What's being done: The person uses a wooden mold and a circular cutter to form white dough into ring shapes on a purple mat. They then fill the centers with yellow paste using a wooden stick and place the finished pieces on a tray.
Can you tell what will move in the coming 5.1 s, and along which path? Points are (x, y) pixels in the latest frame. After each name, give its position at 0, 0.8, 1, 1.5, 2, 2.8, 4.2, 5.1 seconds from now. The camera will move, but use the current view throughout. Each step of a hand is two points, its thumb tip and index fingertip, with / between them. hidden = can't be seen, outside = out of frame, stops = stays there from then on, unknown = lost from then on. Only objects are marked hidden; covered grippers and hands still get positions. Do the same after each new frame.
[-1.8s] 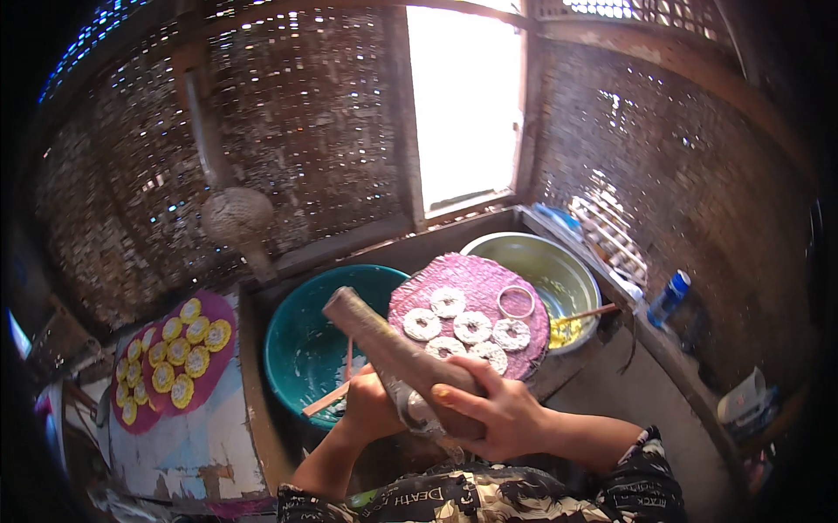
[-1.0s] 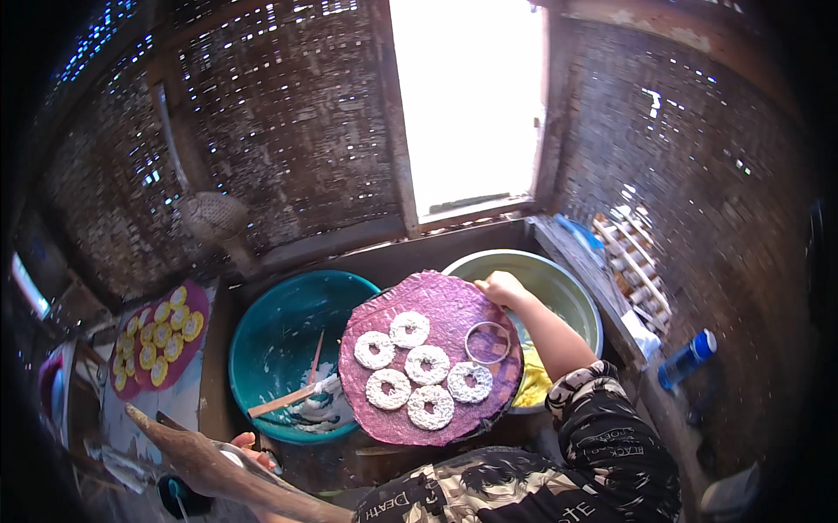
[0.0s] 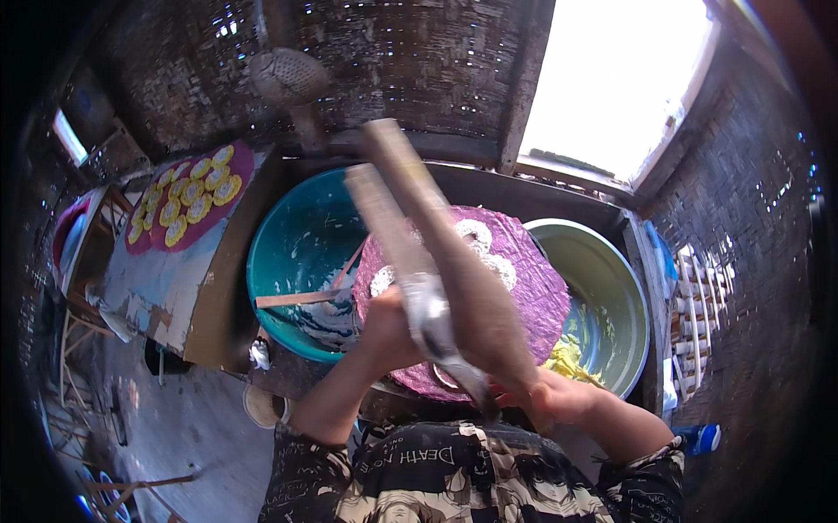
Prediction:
wooden press plunger with white dough: (474, 290) (518, 307) (509, 322) (494, 306) (469, 328) (280, 306) (479, 270) (517, 280)
wooden press mold with metal tube: (426, 307) (489, 340) (479, 348) (467, 328) (432, 328) (326, 315) (437, 269) (495, 299)
circular ring cutter: (449, 374) (449, 374) (449, 374) (449, 374) (449, 374) (460, 365) hidden (495, 323)
left hand: (434, 343)/(431, 286) (378, 213)/(433, 191) (366, 229)/(413, 205) (363, 215)/(402, 201) (340, 222)/(380, 215) (332, 299)/(332, 287) (461, 306)/(452, 256) (393, 196)/(444, 179)
right hand: (543, 413)/(489, 384) (590, 353)/(540, 375) (575, 366)/(538, 384) (555, 356)/(546, 367) (524, 380)/(519, 380) (491, 350)/(497, 349) (527, 344)/(499, 349) (565, 313)/(561, 348)

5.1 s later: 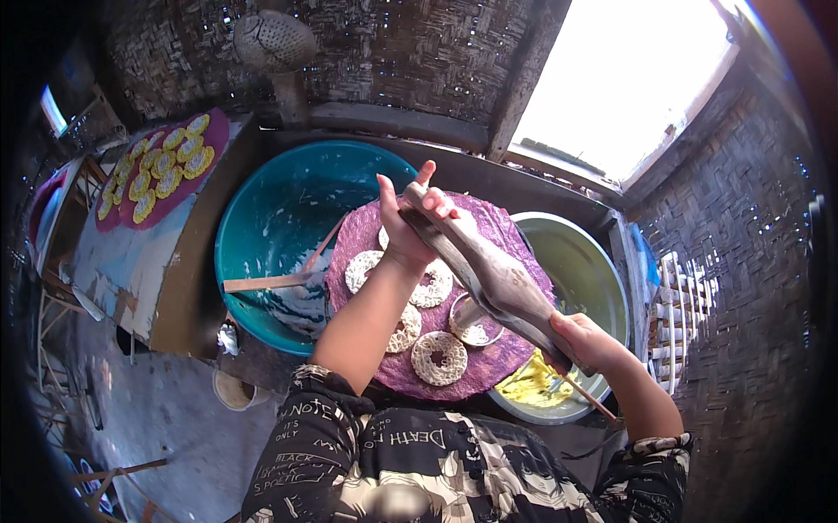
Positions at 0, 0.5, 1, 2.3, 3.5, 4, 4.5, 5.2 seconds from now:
wooden press plunger with white dough: (504, 277) (521, 286) (484, 263) (251, 313) (334, 321) (494, 444) (119, 294) (158, 329)
wooden press mold with metal tube: (479, 295) (501, 315) hidden (298, 326) (494, 144) (187, 312) (59, 323) (100, 307)
circular ring cutter: (475, 320) (475, 320) (475, 320) (473, 317) hidden hidden (533, 281) (533, 281)
flat wooden dough stick: (268, 282) (268, 282) (268, 282) (268, 282) (268, 282) hidden hidden (352, 328)
left hand: (376, 176)/(434, 163) (401, 187)/(446, 190) (355, 157)/(431, 149) (306, 290)/(293, 286) (470, 288)/(458, 265) (219, 345)/(210, 293) (64, 326)/(62, 299) (108, 333)/(116, 311)
right hand: (551, 316)/(543, 349) (568, 326)/(568, 351) (529, 333)/(526, 337) (503, 320)/(504, 324) (398, 327)/(395, 265) (561, 346)/(609, 251) (214, 290)/(223, 256) (349, 325)/(358, 319)

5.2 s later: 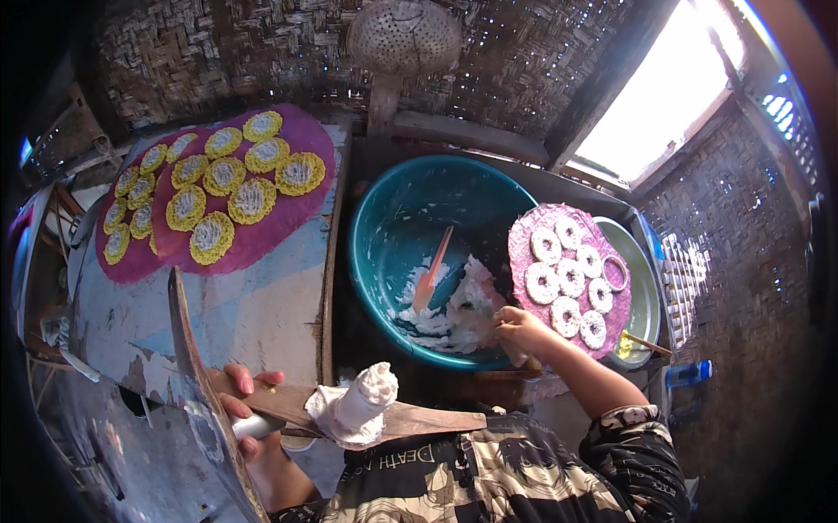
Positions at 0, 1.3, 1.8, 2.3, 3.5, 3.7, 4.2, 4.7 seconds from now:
wooden press plunger with white dough: (351, 412) (350, 407) (368, 414) (504, 386) (471, 402) (493, 368) (457, 380) (460, 409)
wooden press mold with metal tube: (209, 418) (209, 421) (246, 430) (467, 370) (479, 328) (463, 336) (404, 332) (481, 330)
flat wooden dough stick: (504, 333) (501, 327) (550, 326) (592, 344) (614, 339) (599, 348) (594, 316) (606, 321)
left hand: (254, 454)/(242, 413) (256, 442)/(242, 409) (303, 427)/(281, 389) (483, 378)/(472, 333) (490, 346)/(473, 305) (478, 345)/(458, 303) (430, 302)/(440, 281) (480, 352)/(466, 314)
right hand: (495, 331)/(495, 325) (498, 339)/(484, 331) (567, 345)/(548, 331) (609, 349)/(587, 335) (601, 349)/(604, 318) (605, 340)/(608, 328) (614, 313)/(623, 287) (622, 319)/(609, 298)

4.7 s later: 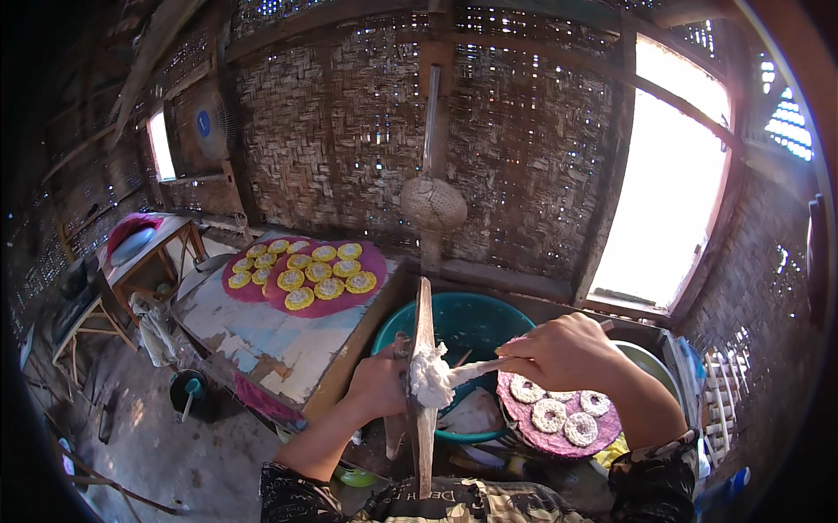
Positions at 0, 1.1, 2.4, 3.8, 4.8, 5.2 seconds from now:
wooden press plunger with white dough: (394, 431) (456, 395) (440, 417) (540, 410) (311, 448) (373, 446)
wooden press mold with metal tube: (423, 379) (426, 349) (319, 346) (509, 444) (353, 446) (413, 451)
round purple mat with dough rings: (563, 403) (563, 403) (563, 403) (563, 403) (543, 404) (542, 388)
flat wooden dough stick: (487, 366) (488, 321) hidden (412, 386) stops
left hand: (418, 393)/(416, 366) (427, 342)/(426, 320) (359, 382)/(361, 360) (530, 455)/(531, 414) (374, 431)/(377, 444) (425, 438)/(433, 447)
right hand: (509, 370)/(509, 359) (515, 352)/(521, 339) (498, 400)/(426, 426) (563, 468)/(587, 420) (612, 376)/(610, 378) (600, 437)/(598, 437)

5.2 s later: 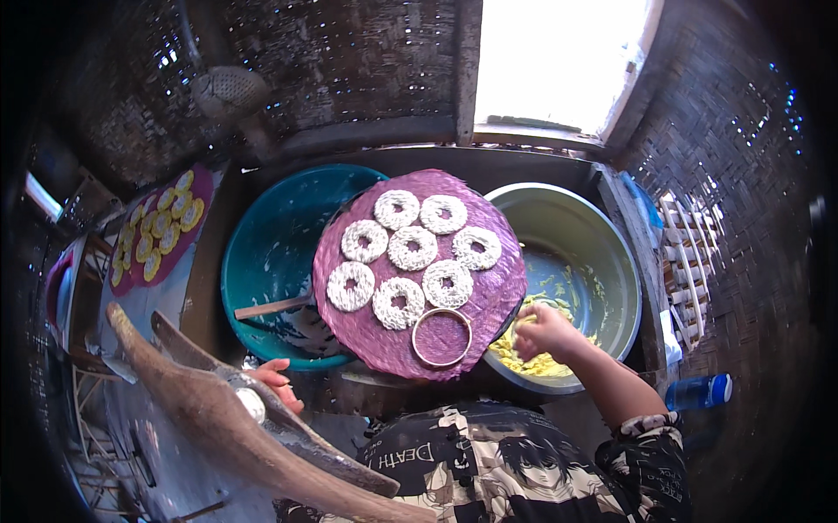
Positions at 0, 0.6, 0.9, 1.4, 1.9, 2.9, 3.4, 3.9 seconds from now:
wooden press plunger with white dough: (216, 416) (240, 427) (259, 418) (435, 288) (488, 263) (461, 296) (355, 298) (288, 411)
wooden press mold with metal tube: (262, 405) (273, 403) (290, 402) (379, 365) (453, 316) (435, 324) (311, 320) (278, 428)
left hand: (273, 383)/(280, 394) (264, 394)/(293, 393) (287, 397)/(294, 373) (232, 306)/(308, 158) (331, 194)/(368, 177) (303, 239)/(337, 239) (338, 331)/(328, 285) (292, 432)/(277, 422)
right hand: (519, 326)/(519, 321) (459, 369)/(456, 362) (450, 383)/(440, 353) (568, 352)/(463, 383) (569, 292)/(513, 338) (528, 330)/(509, 328) (424, 430)/(395, 358) (457, 389)/(461, 346)

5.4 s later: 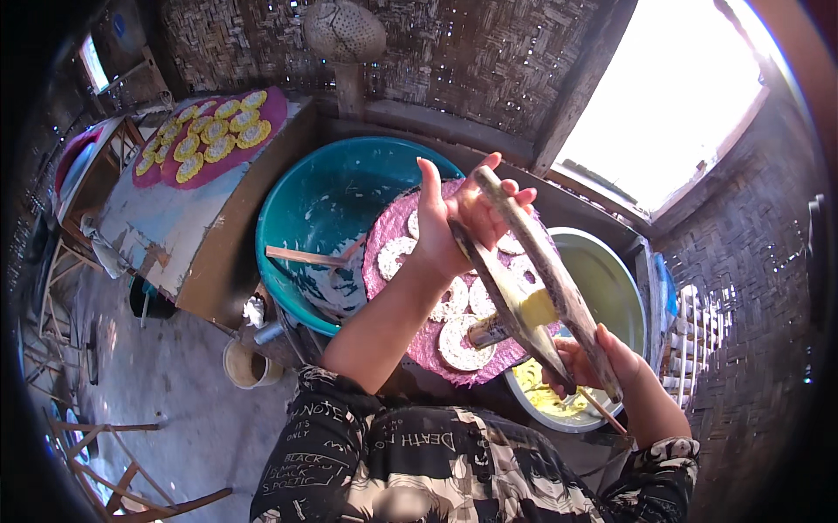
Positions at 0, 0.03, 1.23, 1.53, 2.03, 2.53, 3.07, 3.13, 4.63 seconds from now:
wooden press with yellow paste: (537, 301) (533, 300) (469, 251) (464, 246) (420, 211) (430, 184) (454, 194) (454, 194) (496, 206)
left hand: (417, 164)/(497, 160) (417, 167)/(493, 163) (358, 159)/(404, 150) (350, 155)/(395, 144) (310, 137)/(348, 127) (310, 115)/(356, 95) (348, 127)/(385, 117) (348, 126)/(385, 116) (401, 130)/(436, 121)
right hand: (605, 329)/(539, 356) (600, 322)/(539, 354) (525, 275)/(513, 307) (519, 270)/(511, 294) (475, 226)/(478, 259) (486, 206)/(476, 228) (500, 203)/(500, 235) (499, 205)/(501, 233) (542, 219)/(541, 255)

